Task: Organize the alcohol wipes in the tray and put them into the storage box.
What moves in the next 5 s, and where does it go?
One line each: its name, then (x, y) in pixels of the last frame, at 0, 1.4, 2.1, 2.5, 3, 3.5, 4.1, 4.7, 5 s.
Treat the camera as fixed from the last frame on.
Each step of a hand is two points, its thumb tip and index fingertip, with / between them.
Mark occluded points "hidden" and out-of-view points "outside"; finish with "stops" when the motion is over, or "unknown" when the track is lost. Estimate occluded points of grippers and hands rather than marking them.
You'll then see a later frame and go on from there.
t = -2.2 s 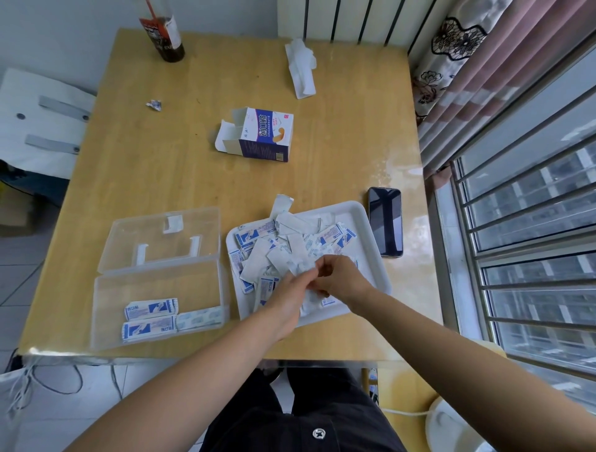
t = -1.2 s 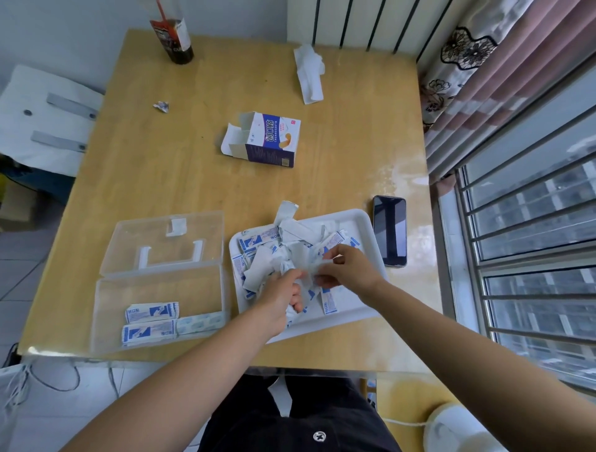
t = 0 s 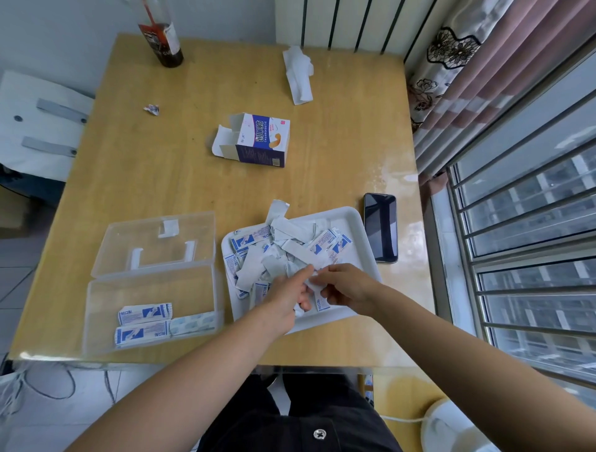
stack of green-patterned wipes: (298, 287) (277, 272) (277, 281) (270, 280) (275, 280) (289, 279) (286, 282) (260, 282) (270, 281)
left hand: (313, 267)/(311, 279) (281, 266)/(276, 271) (282, 276)/(285, 273) (276, 281)/(283, 278) (276, 284)/(286, 275) (284, 274)/(290, 272) (279, 258)/(297, 262) (272, 284)/(284, 282) (280, 282)/(287, 282)
right hand: (311, 281)/(318, 283) (335, 254)/(337, 235) (334, 273)/(342, 271) (303, 274)/(297, 254) (323, 257)/(325, 256) (306, 264)/(313, 270) (299, 266)/(300, 265) (299, 279)/(316, 281) (309, 275)/(317, 276)

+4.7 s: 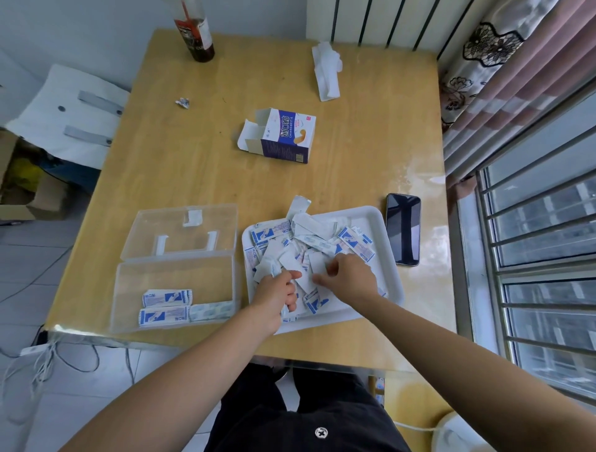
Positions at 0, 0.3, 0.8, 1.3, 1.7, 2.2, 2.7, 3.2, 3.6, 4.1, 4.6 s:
stack of green-patterned wipes: (277, 276) (287, 275) (298, 282) (278, 280) (283, 278) (291, 277) (300, 288) (304, 289) (324, 305) (328, 307) (327, 287)
left hand: (289, 278)/(301, 278) (297, 277)/(305, 278) (307, 256)/(315, 267) (274, 269)/(286, 270) (279, 266)/(282, 268) (285, 261)/(294, 261) (284, 267)/(303, 265) (293, 272)/(302, 276) (316, 306)/(316, 295) (325, 313)/(321, 299) (311, 287)/(314, 282)
right hand: (316, 276)/(333, 278) (326, 272)/(334, 274) (301, 285)/(307, 277) (311, 275)/(322, 276) (299, 287)/(309, 286) (298, 278)/(306, 265) (302, 281)/(308, 285) (317, 301)/(330, 298) (349, 309)/(339, 305) (344, 311)/(337, 300) (343, 288)/(340, 288)

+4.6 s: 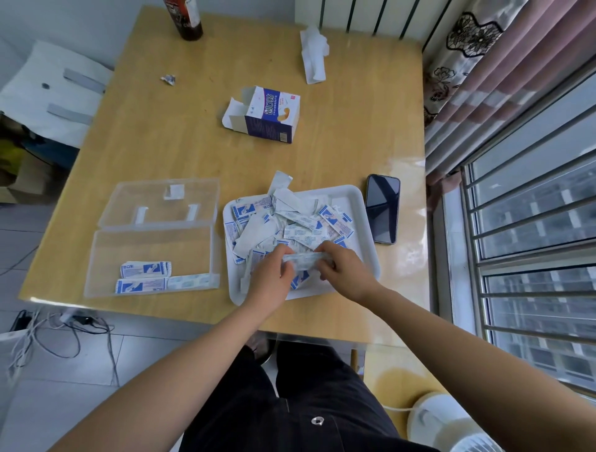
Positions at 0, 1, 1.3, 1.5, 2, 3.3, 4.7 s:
stack of green-patterned wipes: (304, 260) (291, 265) (265, 253) (234, 246) (175, 245) (211, 260) (192, 267)
left hand: (289, 259)/(293, 255) (271, 260)/(271, 270) (243, 248)/(243, 255) (218, 240)/(221, 243) (144, 269)/(162, 253) (193, 259)/(193, 251) (248, 244)/(253, 247)
right hand: (320, 261)/(318, 261) (283, 270)/(287, 263) (268, 254)/(267, 260) (245, 243)/(241, 248) (183, 240)/(182, 241) (213, 235)/(214, 225) (304, 247)/(293, 246)

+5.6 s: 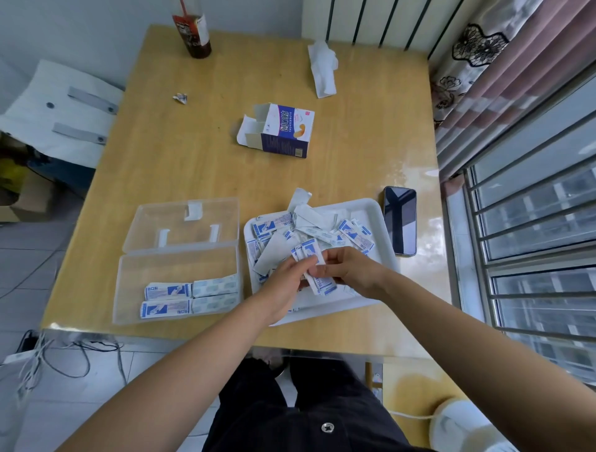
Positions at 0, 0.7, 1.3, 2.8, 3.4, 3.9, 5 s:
stack of blue-and-white wipes: (313, 267) (299, 270) (274, 274) (303, 254) (298, 242) (298, 248) (317, 276)
left hand: (316, 255)/(324, 253) (290, 252)/(313, 250) (276, 259)/(286, 263) (321, 254)/(311, 260) (312, 247)/(304, 250) (309, 248)/(301, 253) (322, 253)/(342, 266)
right hand: (309, 273)/(308, 270) (299, 269)/(304, 271) (329, 249)/(328, 252) (331, 268)/(340, 271) (353, 249)/(357, 253) (344, 266)/(347, 268) (309, 287)/(322, 283)

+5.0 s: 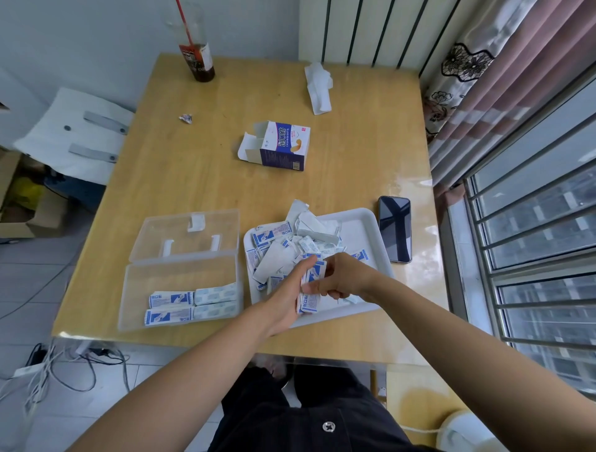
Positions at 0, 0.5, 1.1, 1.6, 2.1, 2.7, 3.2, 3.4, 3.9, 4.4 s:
stack of blue-and-white wipes: (312, 282) (312, 297) (332, 297) (317, 282) (302, 285) (311, 289) (314, 292) (314, 292) (311, 292) (315, 282)
small bunch of blue-and-white wipes: hidden hidden hidden hidden hidden (373, 245) (370, 268) (356, 283) (373, 278) (358, 273)
left hand: (317, 260)/(336, 272) (320, 302)/(328, 305) (314, 298)/(311, 291) (330, 280)/(318, 272) (299, 270)/(303, 271) (313, 275)/(314, 276) (321, 275)/(322, 276) (319, 278)/(323, 278) (316, 279)/(321, 279) (337, 276)/(329, 279)
right hand: (304, 293)/(317, 289) (317, 285)/(309, 286) (348, 300)/(343, 293) (343, 282)/(347, 283) (367, 251)/(355, 243) (377, 249)/(381, 244) (364, 268)/(375, 271) (361, 291)/(365, 288) (370, 276)/(375, 273) (365, 279)/(373, 283)

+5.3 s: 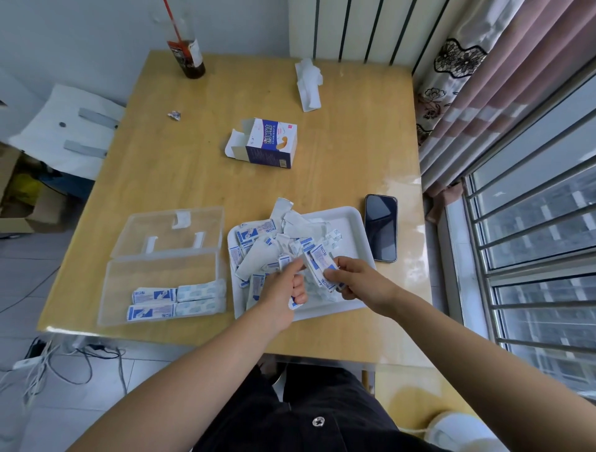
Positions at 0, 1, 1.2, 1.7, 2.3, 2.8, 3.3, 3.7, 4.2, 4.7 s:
stack of blue-and-white wipes: (290, 278) (283, 272) (277, 273) (301, 271) (302, 272) (312, 296) (313, 289) (300, 284) (252, 280) (198, 266)
small bunch of blue-and-white wipes: (321, 266) (316, 269) (333, 260) hidden hidden hidden hidden hidden hidden hidden
left hand: (303, 260)/(305, 265) (290, 268)/(291, 267) (283, 268)/(288, 260) (312, 252)/(315, 251) (304, 265)/(306, 261) (298, 301)/(298, 287) (299, 292)/(299, 288) (294, 287)/(291, 295) (229, 274)/(237, 296) (153, 291)/(166, 277)
right hand: (324, 273)/(325, 275) (318, 273)/(310, 274) (338, 268)/(342, 273) (307, 276)/(316, 284) (312, 282)/(318, 285) (326, 298)/(323, 285) (327, 287)/(328, 289) (303, 274)/(309, 283) (254, 279)/(252, 279) (213, 263)/(211, 269)

